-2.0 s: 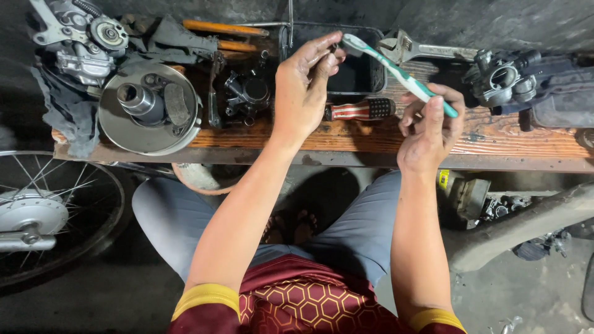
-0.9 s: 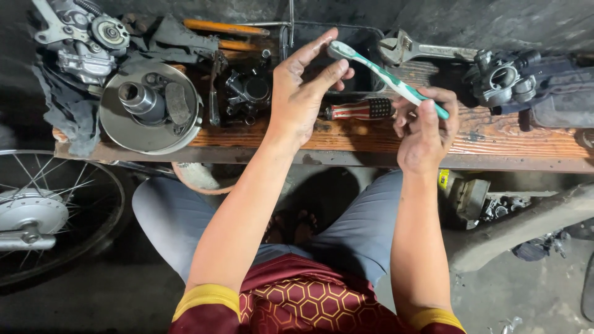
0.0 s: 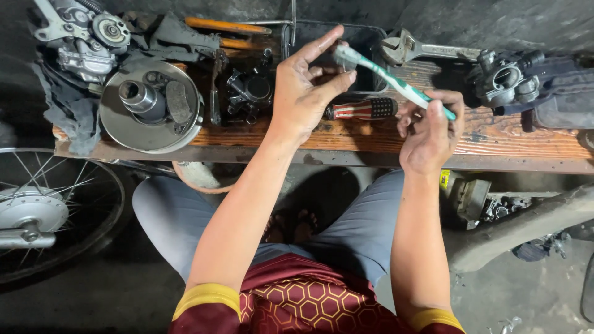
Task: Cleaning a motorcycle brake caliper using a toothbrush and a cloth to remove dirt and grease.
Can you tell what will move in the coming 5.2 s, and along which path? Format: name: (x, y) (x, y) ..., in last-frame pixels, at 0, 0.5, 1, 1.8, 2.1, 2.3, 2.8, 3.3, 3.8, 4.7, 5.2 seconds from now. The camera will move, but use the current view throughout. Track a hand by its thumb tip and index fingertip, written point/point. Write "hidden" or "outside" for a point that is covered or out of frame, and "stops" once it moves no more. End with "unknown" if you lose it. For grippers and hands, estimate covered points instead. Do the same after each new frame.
green and white toothbrush: (394, 82) (393, 74) (419, 61) (387, 87) (387, 89) (388, 90) (390, 87) (388, 88) (396, 83) (406, 73) (405, 71)
left hand: (354, 83)/(342, 32) (356, 83)/(341, 33) (355, 77)/(339, 34) (296, 118)/(291, 117) (290, 122)/(285, 123) (288, 123)/(284, 127) (304, 57)/(302, 59) (303, 48)/(302, 49) (326, 63)/(322, 55) (345, 53)/(348, 37) (347, 59)/(340, 23)
right hand: (436, 102)/(435, 98) (431, 100)/(430, 92) (449, 99)/(450, 88) (412, 95)/(414, 88) (413, 97)/(415, 90) (412, 96)/(415, 90) (417, 97)/(416, 86) (411, 100)/(411, 86) (421, 95)/(419, 83) (444, 99)/(439, 88) (435, 99)/(435, 87)

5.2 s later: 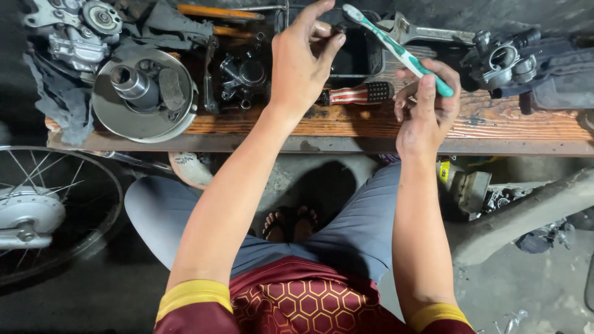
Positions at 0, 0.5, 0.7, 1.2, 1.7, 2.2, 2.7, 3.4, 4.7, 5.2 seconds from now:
green and white toothbrush: (398, 50) (384, 65) (382, 77) (392, 60) (386, 64) (386, 66) (385, 68) (392, 74) (402, 62) (402, 61)
small dark caliper bushing: (336, 31) (341, 47) (341, 48) (335, 39) (332, 36) (338, 44) (336, 43) (335, 45) (342, 38) (344, 32)
left hand: (340, 40)/(331, 3) (338, 53)/(343, 30) (337, 59)/(334, 28) (338, 52)/(327, 29) (333, 47)/(325, 27) (337, 52)/(337, 33) (338, 48)/(336, 34) (336, 51)/(326, 36) (349, 46)/(336, 19) (346, 47)/(336, 13)
right hand: (430, 77)/(429, 65) (392, 72)/(402, 79) (389, 79)/(402, 84) (416, 78)/(430, 87) (412, 83)/(426, 89) (396, 77)/(406, 79) (397, 77)/(406, 79) (426, 85)/(427, 89) (422, 72)/(417, 66) (427, 81)/(426, 72)

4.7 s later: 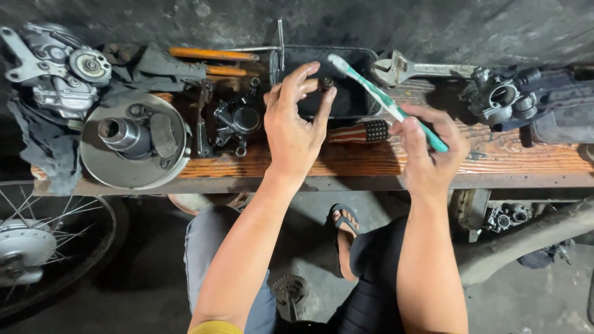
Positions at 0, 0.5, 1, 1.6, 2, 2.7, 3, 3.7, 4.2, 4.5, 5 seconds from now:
green and white toothbrush: (388, 103) (389, 103) (388, 106) (377, 107) (373, 106) (389, 107) (407, 101) (398, 98) (409, 94) (398, 97) (388, 107)
small dark caliper bushing: (326, 83) (327, 77) (315, 73) (318, 75) (317, 75) (322, 76) (326, 85) (328, 80) (324, 73) (321, 77) (329, 74)
left hand: (333, 89)/(318, 66) (330, 91)/(318, 61) (324, 89)/(312, 67) (314, 87)/(305, 53) (316, 88)/(301, 47) (325, 94)/(318, 74) (334, 98)/(313, 58) (329, 96)/(304, 51) (309, 84)/(318, 59) (308, 84)/(323, 66) (328, 90)/(322, 60)
right hand: (409, 115)/(404, 107) (414, 124)/(413, 114) (421, 128)/(418, 119) (405, 132)/(404, 120) (398, 132)/(398, 119) (404, 111)/(402, 102) (447, 115)/(436, 107) (435, 123)/(429, 112) (451, 118)/(442, 108) (438, 113)/(427, 105) (405, 110)/(402, 104)

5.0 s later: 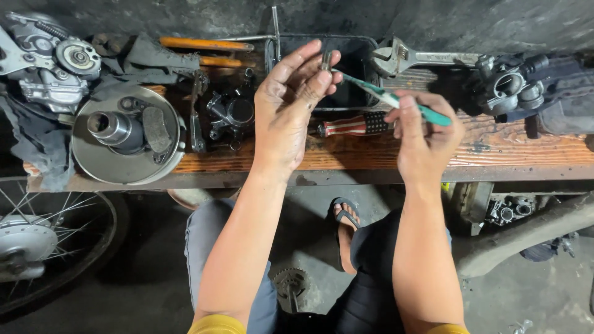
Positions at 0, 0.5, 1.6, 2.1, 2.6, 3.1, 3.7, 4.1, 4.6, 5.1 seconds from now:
green and white toothbrush: (388, 96) (407, 90) (391, 74) (411, 84) (378, 86) (382, 87) (385, 91) (374, 87) (374, 87) (367, 87)
small dark caliper bushing: (326, 61) (319, 67) (319, 66) (323, 69) (315, 67) (318, 65) (315, 67) (315, 63) (316, 64) (310, 63)
left hand: (325, 78)/(318, 46) (328, 80)/(320, 56) (328, 78)/(316, 63) (337, 88)/(321, 54) (322, 83)/(315, 54) (309, 71)/(316, 46) (306, 74)/(304, 39) (314, 75)/(299, 31) (316, 77)/(298, 35) (309, 74)/(297, 38)
right hand: (406, 99)/(402, 93) (454, 103)/(440, 98) (413, 104)/(416, 92) (453, 96)/(441, 93) (410, 117)/(408, 103) (422, 104)/(413, 95) (429, 110)/(419, 102) (399, 117)/(403, 102) (404, 110)/(406, 99) (394, 115)/(398, 100)

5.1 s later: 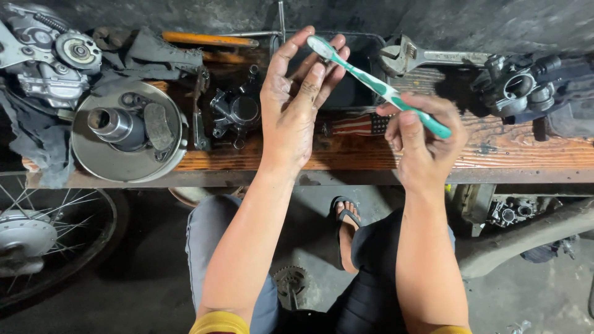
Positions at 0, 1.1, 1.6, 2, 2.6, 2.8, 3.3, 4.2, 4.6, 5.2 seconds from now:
green and white toothbrush: (379, 86) (387, 91) (391, 94) (390, 84) (388, 90) (393, 91) (371, 83) (358, 87) (343, 88) (340, 89)
small dark caliper bushing: (322, 60) (326, 67) (316, 66) (313, 55) (334, 67) (337, 77) (274, 112) (232, 144) (214, 158) (214, 158)
left hand: (321, 71)/(309, 34) (328, 78)/(299, 29) (304, 70)/(316, 47) (300, 67)/(313, 51) (342, 83)/(334, 49) (350, 89)/(344, 60) (291, 107)/(293, 99) (269, 122)/(258, 121) (166, 58)/(153, 68) unknown
right hand: (405, 115)/(410, 100) (420, 115)/(420, 106) (433, 118)/(426, 107) (430, 120)/(425, 101) (413, 92)/(413, 82) (414, 92)/(419, 80) (390, 93)/(401, 79) (381, 91)/(388, 99) (347, 92)/(351, 91) (332, 102)/(336, 83)

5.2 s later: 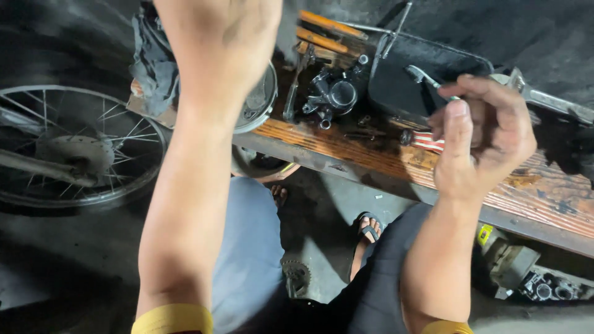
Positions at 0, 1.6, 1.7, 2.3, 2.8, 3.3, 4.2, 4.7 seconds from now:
small gray cloth: hidden (445, 140) (440, 126) (517, 51) (504, 53) hidden hidden (464, 91)
right hand: (459, 102)/(471, 84) (514, 140)/(490, 87) (515, 106)/(496, 65) outside/(565, 18) (526, 25)/(520, 32) outside/(469, 17) unknown

